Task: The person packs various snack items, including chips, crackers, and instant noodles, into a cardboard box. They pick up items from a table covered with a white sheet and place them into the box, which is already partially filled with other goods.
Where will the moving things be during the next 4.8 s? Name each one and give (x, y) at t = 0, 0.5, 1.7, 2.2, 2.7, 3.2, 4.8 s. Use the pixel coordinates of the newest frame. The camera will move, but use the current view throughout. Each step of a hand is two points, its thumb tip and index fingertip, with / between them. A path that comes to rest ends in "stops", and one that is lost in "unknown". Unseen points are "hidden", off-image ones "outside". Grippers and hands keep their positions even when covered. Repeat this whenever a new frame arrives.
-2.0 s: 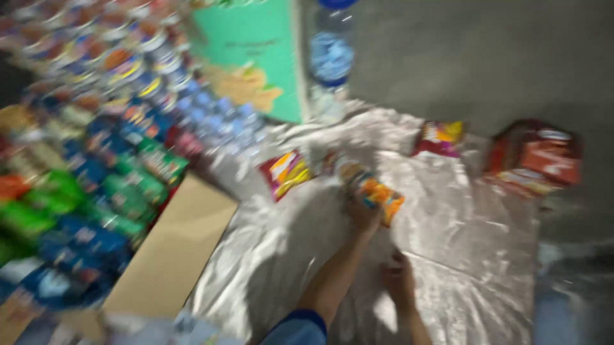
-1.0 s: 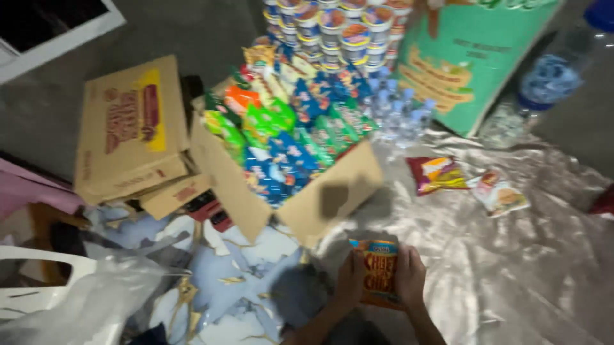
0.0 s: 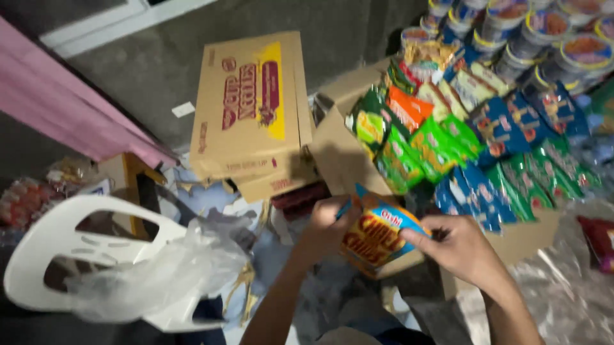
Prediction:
orange and blue Cheez Chips bag: (377, 235) (361, 85) (366, 99) (401, 82) stops
left hand: (356, 209)/(359, 206) (349, 72)/(348, 52) (357, 77)/(358, 73) (409, 69)/(408, 56) outside outside outside
right hand: (406, 235)/(412, 236) (387, 93)/(400, 94) (379, 89)/(393, 78) (496, 208)/(510, 202) outside outside outside

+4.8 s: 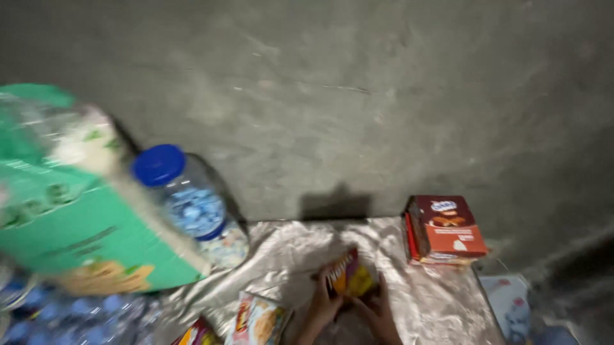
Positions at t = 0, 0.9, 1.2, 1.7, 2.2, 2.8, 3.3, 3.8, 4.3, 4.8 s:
dark red Nova chips bag: (349, 276) outside outside outside outside outside outside outside stops
left hand: (346, 290)/(330, 266) outside outside outside outside outside outside outside outside outside
right hand: (357, 299)/(382, 272) outside outside outside outside outside outside outside outside outside

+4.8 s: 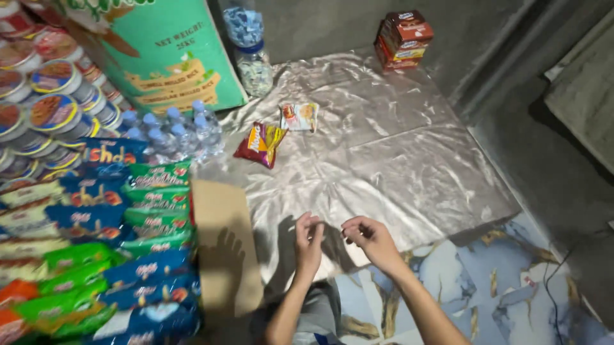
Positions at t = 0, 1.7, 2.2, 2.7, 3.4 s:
small white snack packet: (299, 117) (341, 209) (303, 282) outside outside
left hand: (321, 227)/(311, 213) (337, 221)/(319, 211) (302, 289)/(282, 288) unknown
right hand: (348, 233)/(344, 229) (355, 219)/(344, 185) unknown

